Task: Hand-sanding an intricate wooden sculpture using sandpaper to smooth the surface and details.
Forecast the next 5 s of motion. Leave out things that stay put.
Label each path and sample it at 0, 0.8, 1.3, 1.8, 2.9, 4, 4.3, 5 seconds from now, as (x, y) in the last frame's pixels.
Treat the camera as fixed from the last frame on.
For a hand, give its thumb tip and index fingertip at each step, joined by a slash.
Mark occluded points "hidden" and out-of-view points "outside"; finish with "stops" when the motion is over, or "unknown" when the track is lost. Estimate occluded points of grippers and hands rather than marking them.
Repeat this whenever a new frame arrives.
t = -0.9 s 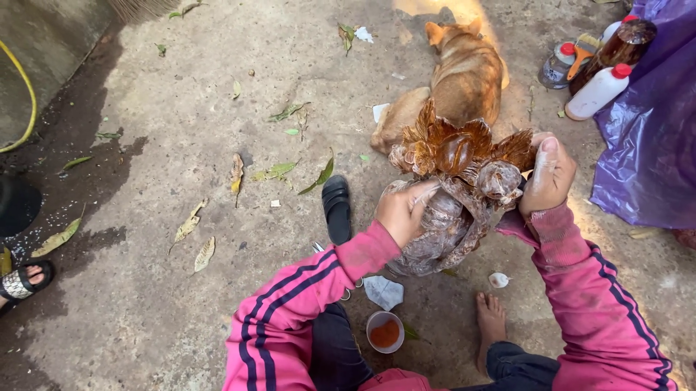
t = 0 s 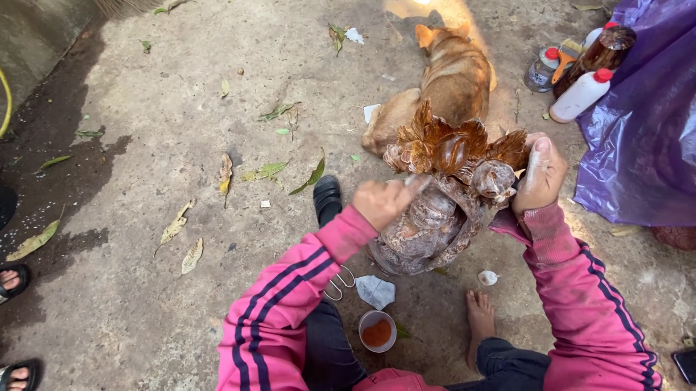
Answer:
small piece of sandpaper: (413, 180) (425, 179) (419, 176) (423, 177) hidden hidden (417, 174) (428, 190)
left hand: (409, 178)/(425, 168) (415, 185)/(427, 177) (414, 180)/(425, 166) (417, 190)/(429, 176) (418, 184)/(426, 176) (421, 182)/(428, 176) (411, 177)/(421, 169) (418, 186)/(429, 178)

